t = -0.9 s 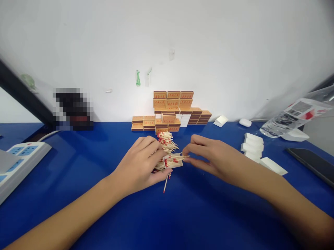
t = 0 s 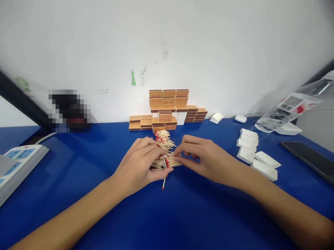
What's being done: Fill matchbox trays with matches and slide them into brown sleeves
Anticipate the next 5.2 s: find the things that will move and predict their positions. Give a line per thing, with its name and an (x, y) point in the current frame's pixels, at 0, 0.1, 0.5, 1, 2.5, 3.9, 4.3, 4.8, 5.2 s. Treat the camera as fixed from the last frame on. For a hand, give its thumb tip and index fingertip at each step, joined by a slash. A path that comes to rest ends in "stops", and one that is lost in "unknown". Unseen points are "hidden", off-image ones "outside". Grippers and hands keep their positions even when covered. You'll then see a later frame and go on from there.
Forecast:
white matchbox tray: (173, 161) (173, 161) (167, 150) (161, 146) (168, 154) (172, 158) (175, 163) (184, 176) (181, 170)
red-tipped match: hidden hidden hidden hidden hidden hidden (174, 152) (176, 149) (181, 146)
left hand: (171, 167)/(167, 157) (171, 167)/(167, 156) (165, 158)/(160, 149) (157, 150)/(153, 143) (167, 160)/(161, 150) (172, 164)/(166, 154) (171, 170)/(170, 156) (182, 189)/(177, 174) (178, 180)/(174, 166)
right hand: (180, 158)/(176, 158) (180, 156)/(176, 158) (180, 157)/(173, 158) (165, 176)/(167, 180) (174, 149)/(173, 149) (177, 154)/(174, 155) (178, 156)/(179, 157) (181, 149)/(179, 150) (188, 144)/(190, 148)

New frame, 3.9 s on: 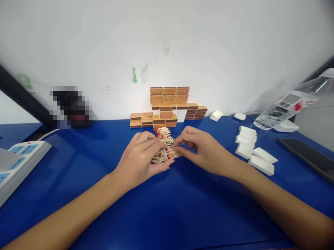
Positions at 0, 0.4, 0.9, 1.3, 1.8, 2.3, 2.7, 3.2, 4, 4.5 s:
white matchbox tray: (173, 153) (176, 158) (184, 170) (181, 165) (179, 163) (206, 228) (199, 210) (177, 169) stops
red-tipped match: hidden (174, 148) (176, 146) (181, 142) hidden hidden hidden hidden hidden hidden
red-tipped match: hidden hidden hidden hidden hidden hidden (165, 166) (179, 151) (176, 163) (176, 164)
left hand: (172, 159)/(167, 150) (172, 165)/(170, 152) (182, 182)/(177, 169) (178, 174)/(174, 162) (176, 170)/(173, 159) (199, 243)/(191, 215) (190, 219)/(184, 201) (172, 175)/(168, 168) stops
right hand: (177, 149)/(175, 151) (179, 152)/(180, 153) (181, 146)/(179, 146) (188, 141)/(190, 144) (183, 153)/(184, 156) (159, 175)/(161, 166) (168, 165)/(174, 166) (181, 154)/(187, 155) (180, 164)/(180, 166) (179, 164)/(178, 167)

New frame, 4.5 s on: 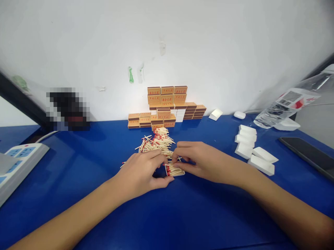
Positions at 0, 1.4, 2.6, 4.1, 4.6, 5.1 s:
white matchbox tray: (175, 169) (172, 169) (174, 168) (173, 170) (174, 170) (177, 178)
red-tipped match: hidden hidden (176, 156) (174, 160) (172, 166) hidden
left hand: (169, 176)/(164, 169) (169, 176)/(164, 168) (169, 177)/(164, 167) (168, 177)/(162, 169) (168, 178)/(163, 170) (171, 187)/(166, 176)
right hand: (176, 165)/(176, 167) (174, 167)/(175, 170) (181, 154)/(185, 156) (181, 159)/(184, 162) (177, 167)/(178, 169) (178, 156)/(179, 157)

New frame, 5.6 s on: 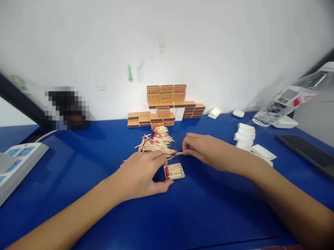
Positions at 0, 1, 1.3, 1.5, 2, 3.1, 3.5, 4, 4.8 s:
red-tipped match: (178, 153) (173, 168) hidden hidden hidden hidden hidden hidden hidden
red-tipped match: hidden hidden hidden hidden hidden (180, 155) (178, 155) (172, 165) hidden
right hand: (184, 150)/(188, 154) (180, 168)/(182, 172) (178, 165)/(181, 168) (177, 165)/(181, 168) (178, 162)/(183, 166) (189, 155)/(193, 158) (186, 157)/(192, 158) (180, 165)/(184, 170) (177, 169)/(183, 173)

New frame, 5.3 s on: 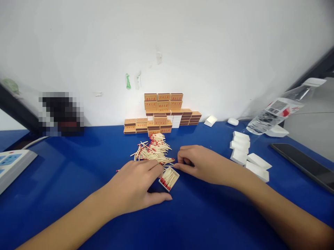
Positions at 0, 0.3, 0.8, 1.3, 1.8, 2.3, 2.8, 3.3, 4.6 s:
white matchbox tray: (169, 178) (169, 178) (169, 180) (168, 183) (169, 184) (168, 180) (168, 178) (171, 179) (174, 174)
brown matchbox sleeve: (196, 114) (196, 114) (196, 114) (196, 114) (196, 114) (196, 114) (196, 114) (196, 114) (158, 148)
red-tipped match: (171, 165) (177, 166) (176, 167) (177, 168) (167, 164) (172, 163) (177, 162) (183, 161) (183, 161)
left hand: (169, 195)/(157, 181) (171, 193)/(159, 178) (161, 187)/(160, 181) (160, 192)/(157, 184) (159, 194)/(157, 185) (161, 188)/(158, 180) (159, 186)/(158, 179) (162, 186)/(162, 178) (156, 156)/(155, 142)
right hand: (175, 163)/(185, 168) (183, 161)/(176, 165) (184, 164)/(175, 167) (180, 166)/(185, 170) (173, 164)/(173, 167) (173, 166)/(175, 170) (179, 159)/(178, 162) (212, 124)/(213, 127) (179, 186)/(177, 171)

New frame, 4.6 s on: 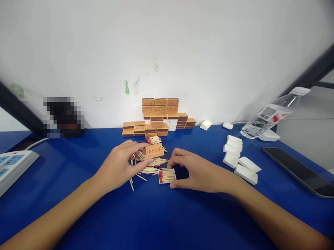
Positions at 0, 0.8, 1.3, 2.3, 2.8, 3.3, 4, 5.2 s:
white matchbox tray: (168, 176) (172, 152) (174, 155) (171, 150) (172, 151) (174, 148) (176, 150) hidden
brown matchbox sleeve: (154, 151) (154, 152) (155, 153) (155, 153) (157, 155) (159, 152) (160, 154) (154, 145)
left hand: (151, 159)/(150, 145) (150, 159)/(153, 145) (151, 159)/(154, 146) (152, 160)/(153, 147) (153, 160)/(154, 148) (155, 160)/(157, 147) (156, 161)/(157, 147) (147, 150)/(148, 135)
right hand: (172, 187)/(170, 173) (178, 159)/(174, 149) (180, 162)/(173, 149) (172, 152)/(172, 141) (171, 149)/(170, 143) (172, 148)/(173, 141) (172, 149)/(174, 145) unknown

